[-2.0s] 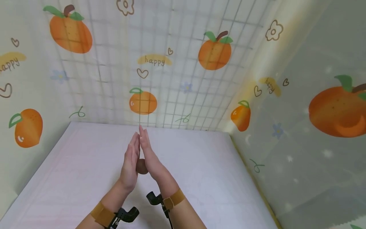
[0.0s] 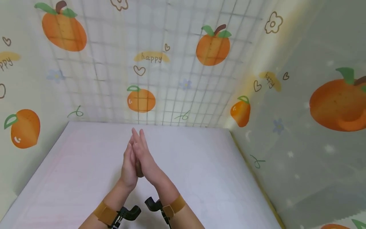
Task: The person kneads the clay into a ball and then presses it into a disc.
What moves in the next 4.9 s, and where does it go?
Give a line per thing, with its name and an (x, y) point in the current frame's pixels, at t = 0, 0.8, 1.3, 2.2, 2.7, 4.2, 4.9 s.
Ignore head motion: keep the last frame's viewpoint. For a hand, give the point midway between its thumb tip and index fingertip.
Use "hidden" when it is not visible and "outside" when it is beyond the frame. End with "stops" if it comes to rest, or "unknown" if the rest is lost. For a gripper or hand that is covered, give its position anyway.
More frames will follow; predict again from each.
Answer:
right hand: (149, 135) (153, 133) (149, 137) (148, 137) (148, 132) (154, 128) (153, 134)

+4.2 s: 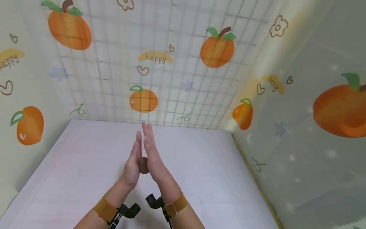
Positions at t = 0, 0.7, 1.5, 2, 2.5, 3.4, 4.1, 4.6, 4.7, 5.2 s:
right hand: (157, 129) (156, 135) (156, 137) (158, 135) (154, 133) (157, 147) (198, 144) (192, 144) (191, 143) (188, 146)

